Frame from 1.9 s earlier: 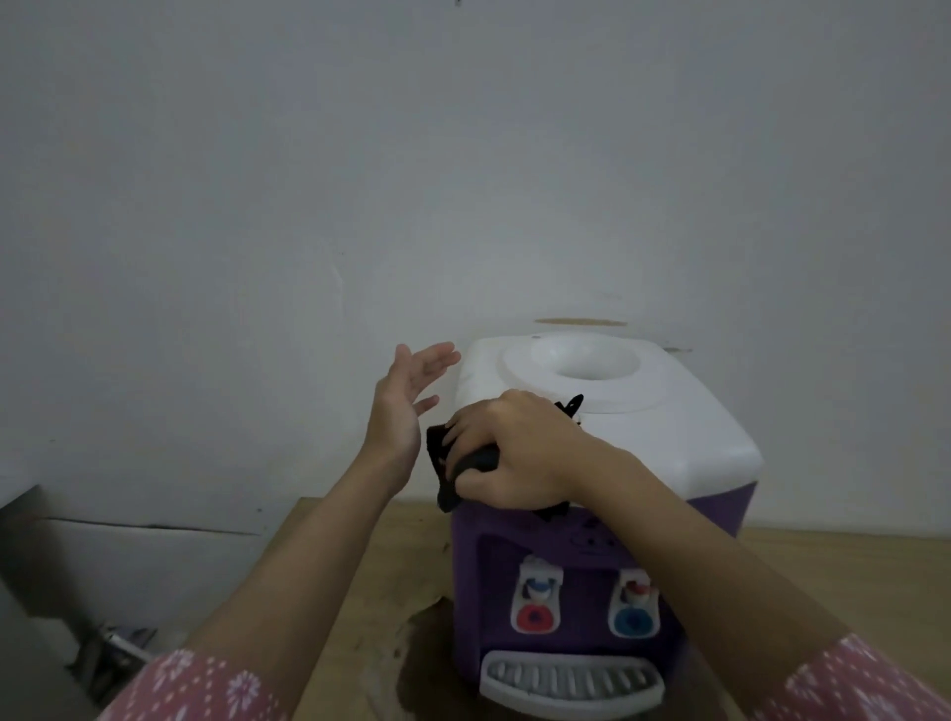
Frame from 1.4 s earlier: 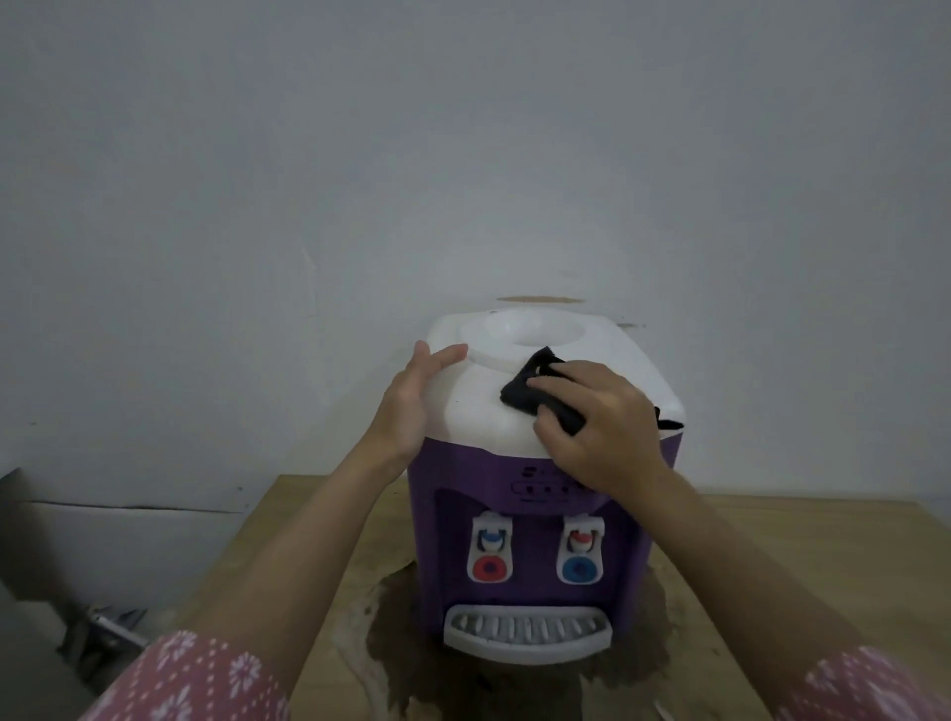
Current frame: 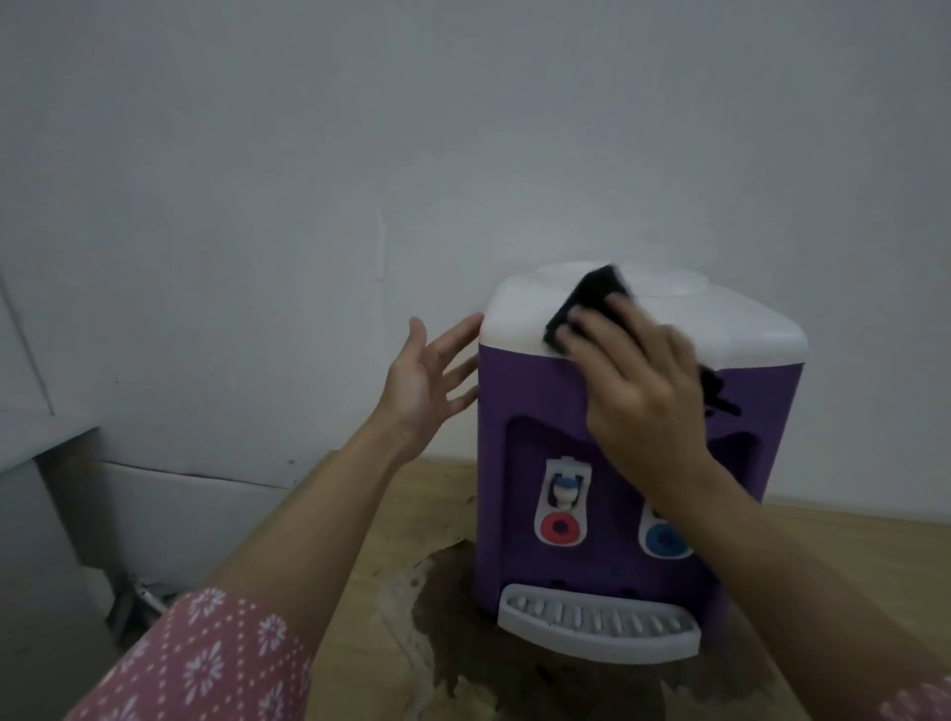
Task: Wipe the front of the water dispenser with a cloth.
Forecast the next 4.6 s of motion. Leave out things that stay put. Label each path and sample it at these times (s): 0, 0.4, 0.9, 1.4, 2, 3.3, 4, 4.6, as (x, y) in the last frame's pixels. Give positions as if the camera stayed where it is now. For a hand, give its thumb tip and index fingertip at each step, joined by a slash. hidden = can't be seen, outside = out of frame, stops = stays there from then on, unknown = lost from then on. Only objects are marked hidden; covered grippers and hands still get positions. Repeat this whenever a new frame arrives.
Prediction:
black cloth: (597, 309) (609, 357) (508, 443) (492, 484) (503, 538) (484, 501) (505, 401) (499, 474)
left hand: (419, 314)/(489, 318) (428, 344)/(486, 339) (421, 344)/(484, 340) (412, 350)/(482, 351) (406, 395)/(481, 412) (434, 416)/(483, 419) (424, 413)/(483, 426) (416, 411)/(477, 428)
right hand: (600, 338)/(568, 325) (596, 394)/(566, 355) (509, 475)/(484, 454) (485, 521)/(477, 517) (494, 604)/(480, 586) (484, 480)/(510, 449) (505, 420)/(487, 369) (481, 492)/(468, 466)

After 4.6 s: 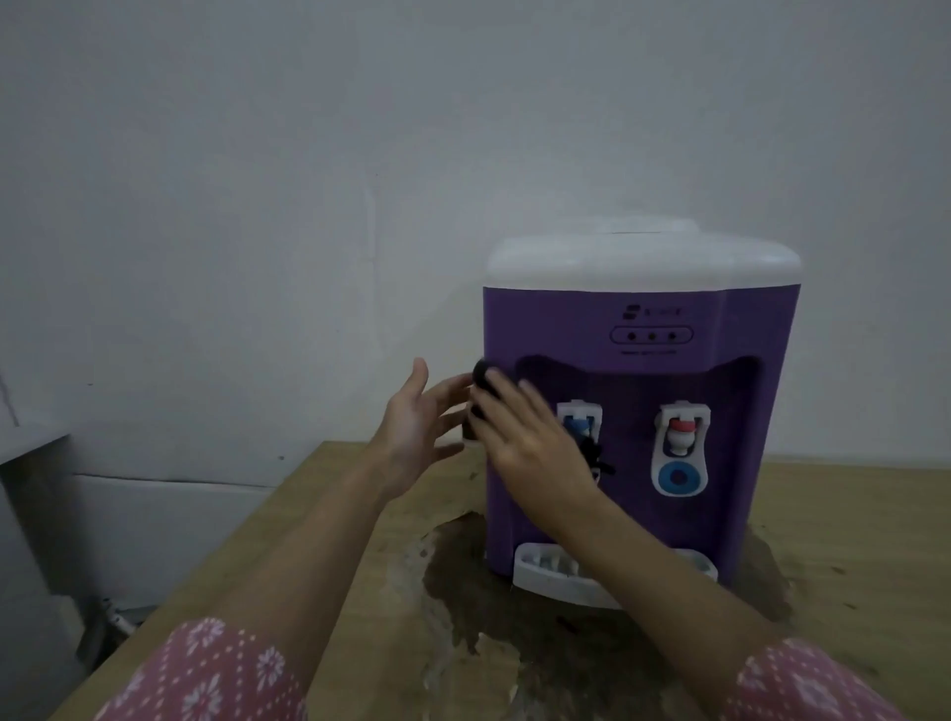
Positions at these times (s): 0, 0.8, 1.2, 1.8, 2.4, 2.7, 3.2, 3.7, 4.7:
black cloth: (513, 413) (519, 519) (533, 552) (594, 426) (622, 284) (628, 249) (695, 260) (727, 303) (761, 347)
left hand: (425, 355)/(487, 372) (425, 366)/(491, 381) (443, 377)/(478, 378) (595, 383)/(578, 298) (626, 323)/(671, 266) (621, 278)/(675, 239) (705, 295)/(745, 266) (730, 347)/(757, 329) (784, 379)/(804, 360)
right hand: (497, 429)/(480, 412) (505, 570)/(492, 556) (513, 536)/(472, 524) (624, 357)/(567, 339) (758, 395)/(776, 315) (751, 411)/(767, 325) (753, 410)/(778, 324) (782, 429)/(774, 347) (786, 487)/(757, 431)

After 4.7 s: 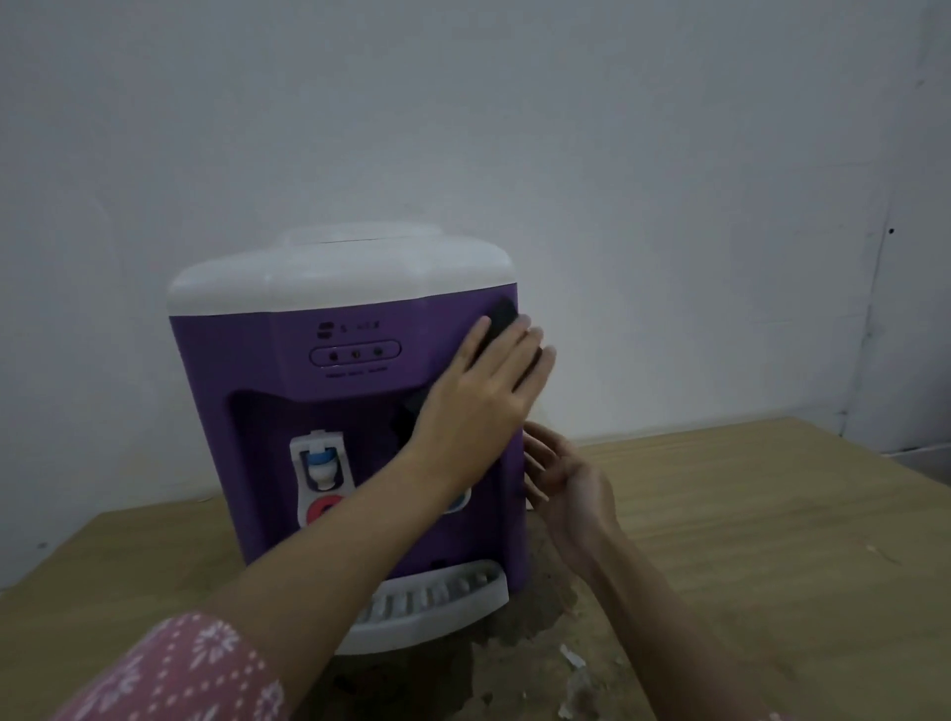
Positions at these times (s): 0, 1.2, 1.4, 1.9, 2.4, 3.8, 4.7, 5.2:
black cloth: (490, 349) (521, 470) (497, 415) (530, 402) (518, 396) (542, 516) (449, 468) (436, 474)
left hand: (506, 380)/(535, 357) (457, 442)/(459, 386) (412, 441)/(412, 413) (409, 436)/(425, 434) (409, 434)/(423, 437) (412, 441)/(428, 444) (264, 451)/(291, 475) (242, 452)/(276, 452)
right hand: (542, 484)/(519, 430) (498, 446)/(503, 417) (480, 416)/(449, 396) (473, 406)/(464, 409) (465, 397)/(445, 392) (536, 485)/(523, 429) (411, 459)/(389, 436) (388, 451)/(382, 452)

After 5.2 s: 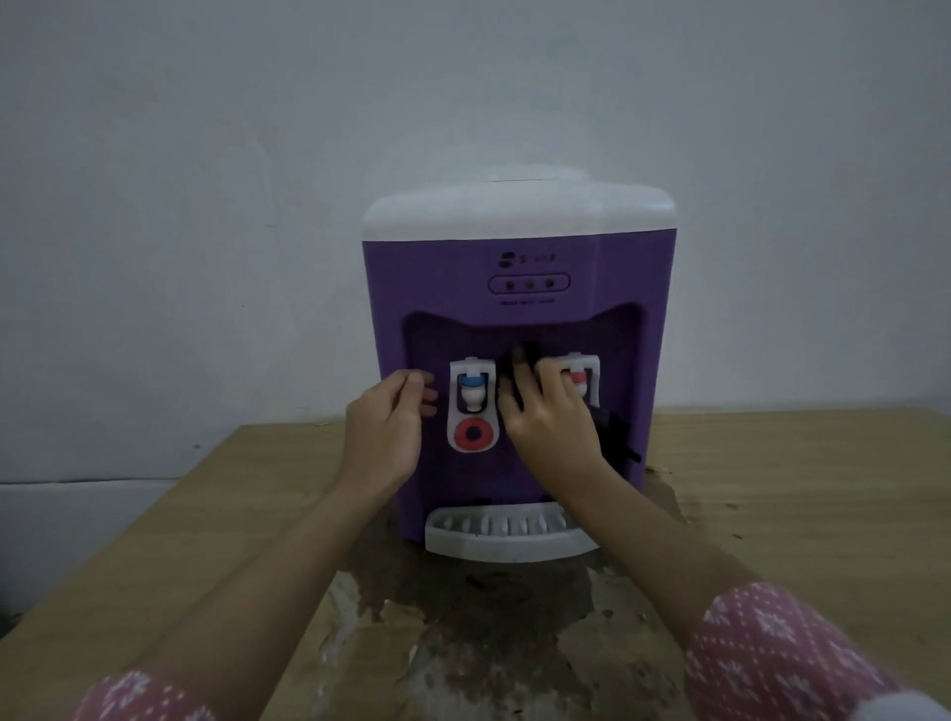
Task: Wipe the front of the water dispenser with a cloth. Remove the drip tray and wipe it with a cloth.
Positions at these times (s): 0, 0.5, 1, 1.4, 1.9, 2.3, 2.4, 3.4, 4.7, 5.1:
black cloth: (572, 409) (677, 481) (675, 483) (662, 499) (618, 509) (451, 430) (412, 399) (603, 539) (611, 503) (594, 503)
left hand: (410, 368)/(434, 372) (422, 401)/(445, 411) (477, 430)/(501, 470) (458, 439)/(483, 483) (418, 435)/(446, 475) (320, 411)/(370, 418) (311, 410)/(365, 418) (473, 520)/(488, 505) (562, 524)/(523, 503) (558, 527)/(521, 499)
right hand: (531, 382)/(519, 385) (607, 485)/(598, 476) (640, 481)/(608, 473) (630, 512)/(607, 491) (613, 530)/(576, 490) (434, 422)/(405, 419) (397, 397)/(375, 390) (588, 468)/(571, 446) (592, 505)/(587, 460) (578, 508)/(567, 464)

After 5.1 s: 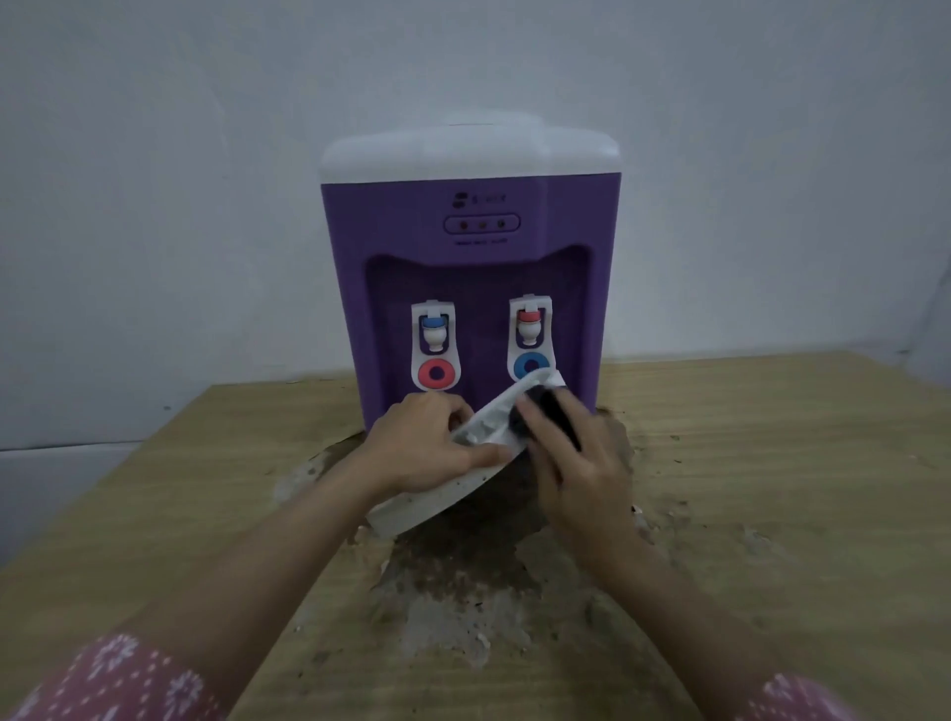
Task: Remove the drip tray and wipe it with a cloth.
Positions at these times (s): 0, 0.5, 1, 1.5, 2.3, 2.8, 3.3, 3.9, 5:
black cloth: (545, 424) (538, 460) (555, 448) (577, 439) (495, 403) (521, 385) (521, 378) (493, 389) (497, 375)
white drip tray: (467, 453) (468, 454) (485, 430) (508, 410) (495, 389) (501, 384) (511, 381) (525, 370) (503, 388)
left hand: (513, 445)/(482, 427) (514, 442)/(481, 427) (521, 442)/(493, 391) (445, 453)/(446, 394) (440, 439)/(431, 394) (449, 427)/(438, 386) (464, 426)/(453, 380) (468, 417)/(462, 373) (450, 426)/(443, 367)
right hand: (531, 428)/(522, 392) (522, 435)/(524, 388) (549, 365)/(556, 381) (579, 363)/(582, 388) (501, 411)/(471, 381) (513, 397)/(494, 357) (502, 369)/(488, 350) (479, 397)/(457, 361) (478, 373)/(452, 353)

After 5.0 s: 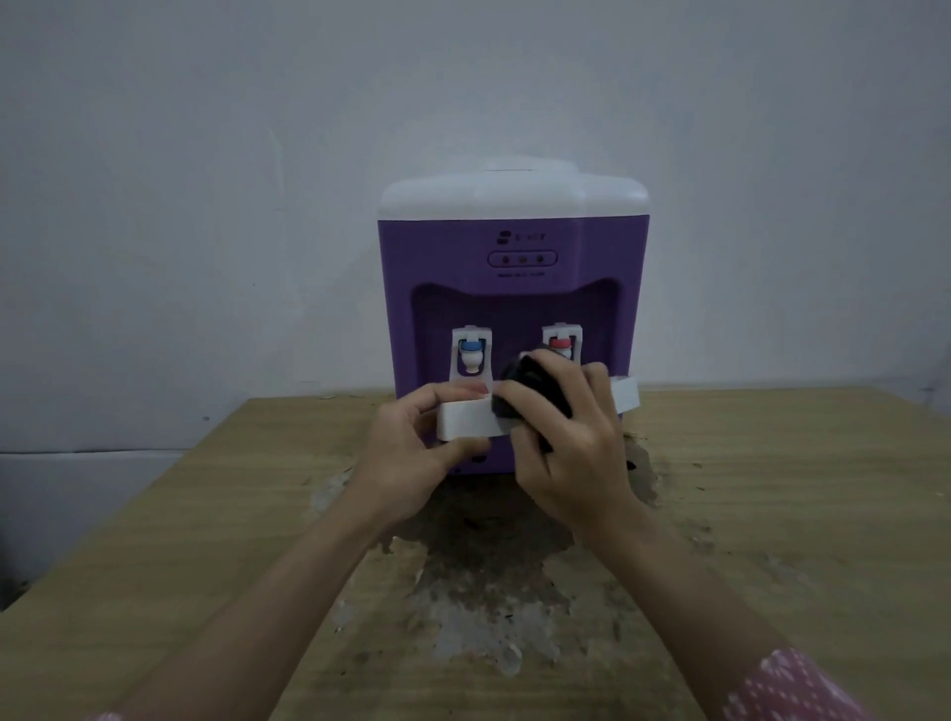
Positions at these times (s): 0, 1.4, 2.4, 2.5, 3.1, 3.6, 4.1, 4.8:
black cloth: (538, 395) (602, 400) (616, 456) (608, 463) (650, 468) (524, 466) (511, 478) (493, 433)
white drip tray: (538, 409) (522, 396) (533, 406) (528, 406) (492, 445) (481, 452) (514, 462) (510, 441)
left hand: (492, 441)/(488, 387) (475, 437)/(468, 394) (466, 447)/(467, 387) (462, 433)/(434, 343) (430, 430)/(419, 401) (439, 441)/(428, 406) (461, 457)/(450, 412) (447, 444)/(443, 406)
right hand: (521, 393)/(497, 375) (604, 386)/(589, 342) (623, 364)/(602, 382) (623, 372)/(593, 388) (669, 395)/(645, 384) (489, 430)/(464, 408) (463, 448)/(441, 424) (462, 443)/(430, 415)

